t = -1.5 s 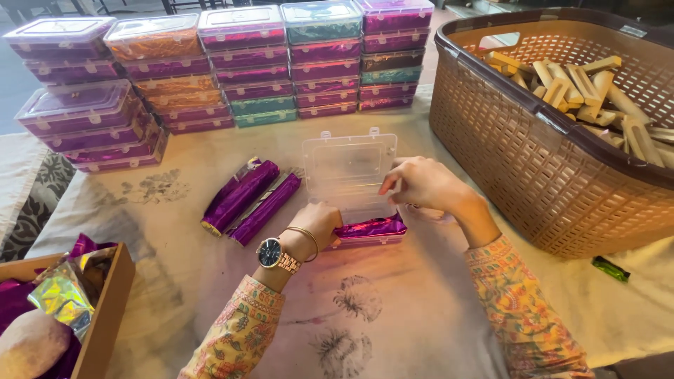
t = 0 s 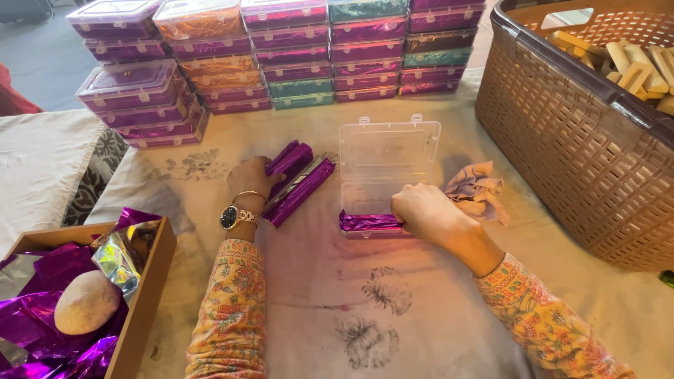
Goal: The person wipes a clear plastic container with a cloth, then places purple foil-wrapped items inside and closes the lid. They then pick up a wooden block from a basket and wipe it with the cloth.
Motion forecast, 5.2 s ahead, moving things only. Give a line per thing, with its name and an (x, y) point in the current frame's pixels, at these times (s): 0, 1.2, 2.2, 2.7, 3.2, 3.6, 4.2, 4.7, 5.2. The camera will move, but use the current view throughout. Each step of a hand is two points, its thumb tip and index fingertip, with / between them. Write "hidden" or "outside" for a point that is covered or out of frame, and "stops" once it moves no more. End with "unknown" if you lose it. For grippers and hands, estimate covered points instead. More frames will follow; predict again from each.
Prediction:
purple foil-wrapped roll: (282, 171) (399, 167) (398, 195) (400, 198) (398, 203) (398, 204) (397, 207) (385, 207) (383, 207)
left hand: (286, 178)/(269, 162) (386, 171)/(384, 162) (395, 196)/(392, 190) (397, 203)/(393, 195) (393, 206)/(391, 199) (388, 205)/(388, 201) (387, 209)/(387, 204) stops
right hand: (411, 220)/(407, 221) (431, 177)/(436, 143) (420, 198)/(415, 181) (424, 202)/(416, 187) (424, 209)/(423, 198) (439, 200)/(431, 187) (436, 204)/(435, 199) (425, 188)/(417, 187) (435, 198)/(426, 192)

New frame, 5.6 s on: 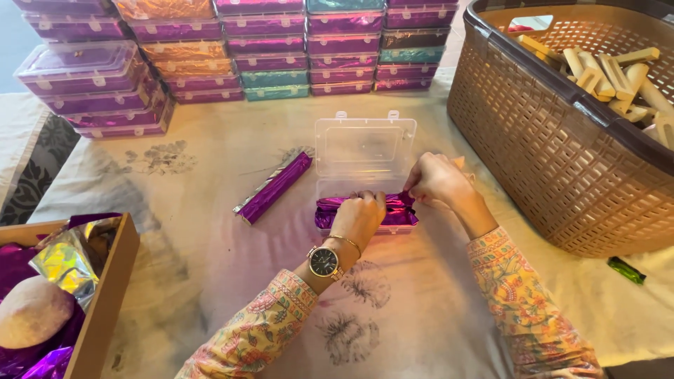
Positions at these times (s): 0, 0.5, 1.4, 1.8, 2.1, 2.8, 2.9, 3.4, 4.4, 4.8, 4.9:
purple foil-wrapped roll: (275, 186) (275, 186) (275, 186) (275, 186) (275, 186) (275, 186) (275, 186) (285, 182) (377, 153) (379, 180) (378, 181)
left hand: (369, 207)/(370, 200) (370, 207)/(370, 200) (369, 205)/(370, 199) (368, 205)/(370, 198) (369, 209)/(370, 203) (279, 172)/(270, 167) (282, 183)/(268, 172) (293, 195)/(267, 155) (368, 168)/(371, 145) (371, 190)/(377, 171) (371, 191)/(377, 173)
right hand: (413, 193)/(409, 188) (409, 190)/(410, 193) (417, 196)/(413, 190) (414, 196)/(409, 189) (397, 193)/(392, 185) (387, 197)/(388, 186) (388, 197)/(387, 186) (392, 195)/(388, 183) (403, 177)/(393, 139) (407, 177)/(399, 157) (406, 178)/(398, 158)

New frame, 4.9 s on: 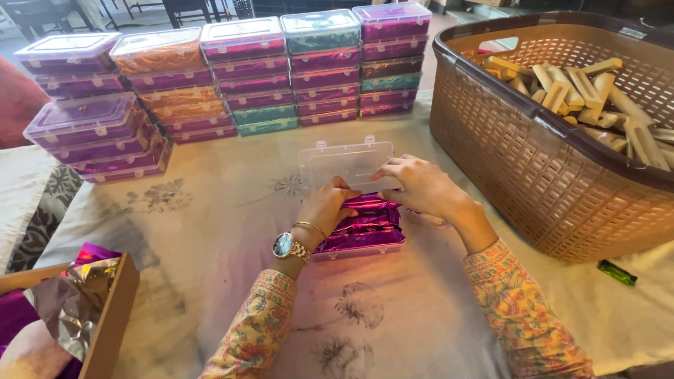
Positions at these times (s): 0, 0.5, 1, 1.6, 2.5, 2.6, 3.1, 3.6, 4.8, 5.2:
clear plastic hinged container: (354, 203) (354, 203) (354, 203) (354, 203) (354, 203) (354, 203) (354, 203) (344, 210) (347, 233) (346, 233)
purple foil-wrapped roll: (359, 202) (358, 205) (357, 205) (353, 206) (350, 212) (350, 210) (349, 214) (345, 215) (345, 215) hidden
left hand: (356, 212)/(360, 194) (354, 218)/(355, 199) (352, 214)/(354, 200) (347, 212)/(350, 201) (343, 217)/(345, 207) (343, 214)/(345, 207) (331, 225)/(328, 214) (304, 243)/(302, 232) (324, 258)/(328, 207) (325, 265)/(325, 221)
right hand: (385, 197)/(376, 179) (390, 202)/(381, 192) (390, 203)/(382, 193) (382, 207)/(378, 195) (384, 207)/(380, 201) (383, 206)/(382, 200) (395, 208)/(390, 199) (397, 212)/(392, 202) (384, 238)/(374, 220) (377, 251)/(358, 221)

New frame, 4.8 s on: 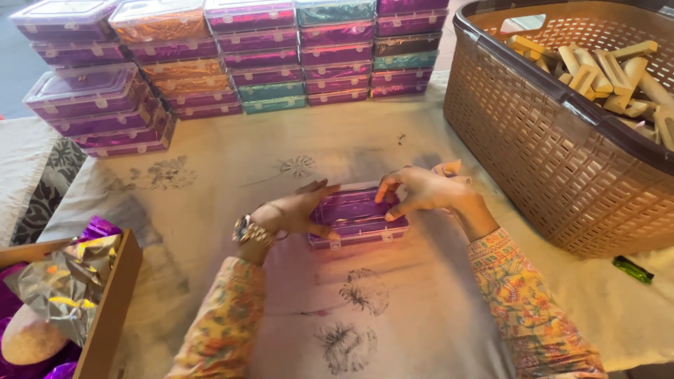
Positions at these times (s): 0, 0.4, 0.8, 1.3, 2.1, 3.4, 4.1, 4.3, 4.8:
clear plastic hinged container: (356, 215) (354, 214) (355, 214) (366, 218) (368, 220) (362, 198) (361, 207) (363, 201) (360, 206)
crumpled peach cloth: (449, 179) (449, 179) (449, 179) (449, 179) (449, 179) (449, 179) (392, 180) (317, 222) (355, 215)
left hand: (330, 240)/(336, 188) (331, 247)/(332, 203) (331, 243)/(334, 206) (348, 240)/(342, 202) (351, 248)/(360, 219) (349, 246)/(355, 209) (356, 250)/(317, 199) stops
right hand: (393, 222)/(383, 203) (384, 235)/(366, 204) (384, 241)/(376, 198) (397, 231)/(388, 196) (398, 231)/(389, 195) (402, 228)/(389, 184) (404, 191)/(395, 169) (335, 252)/(322, 219) (368, 226)/(364, 215)

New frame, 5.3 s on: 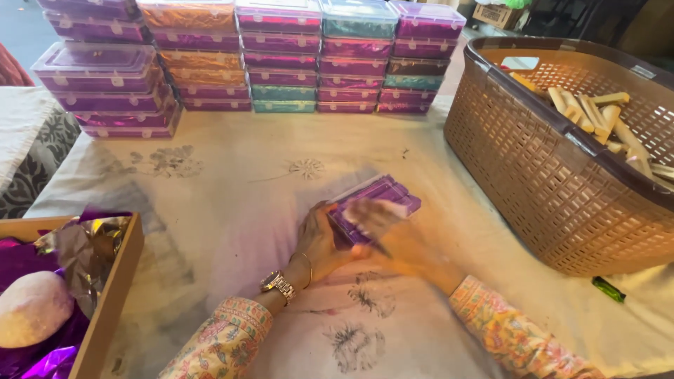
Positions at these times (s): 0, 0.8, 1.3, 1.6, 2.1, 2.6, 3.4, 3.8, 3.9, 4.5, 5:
clear plastic hinged container: (373, 211) (365, 216) (369, 216) (376, 214) (375, 212) (367, 212) (363, 216) (368, 207) (365, 209) (358, 213) (369, 209)
crumpled peach cloth: (376, 213) (394, 195) (401, 192) (373, 207) (373, 219) (367, 228) (389, 189) (352, 224) (373, 216) (368, 188) (364, 230)
right hand: (362, 242)/(356, 206) (380, 223)/(378, 186) (382, 228)/(385, 178) (356, 267)/(351, 201) (355, 288)/(347, 215) (356, 266)/(345, 219) (381, 210)/(373, 184) (362, 280)/(339, 220) (384, 258)/(362, 210) (368, 228)/(357, 182) (373, 295)/(354, 222)

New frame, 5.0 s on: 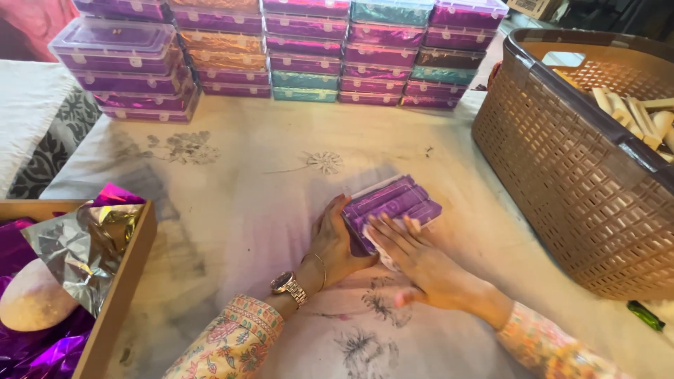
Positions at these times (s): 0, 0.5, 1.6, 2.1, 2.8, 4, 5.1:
clear plastic hinged container: (391, 213) (393, 215) (390, 222) (401, 219) (431, 215) (122, 25) outside
crumpled peach cloth: (388, 240) (383, 235) (414, 209) (430, 212) hidden hidden (408, 258)
left hand: (377, 261)/(342, 197) (377, 262)/(342, 198) (379, 265)/(345, 204) (379, 264)/(349, 203) (430, 238)/(413, 165) (111, 37)/(149, 20) (308, 79)/(328, 57)
right hand: (390, 306)/(375, 227) (379, 287)/(368, 216) (394, 249)/(387, 204) (411, 246)/(410, 199) (427, 294)/(418, 279) unknown

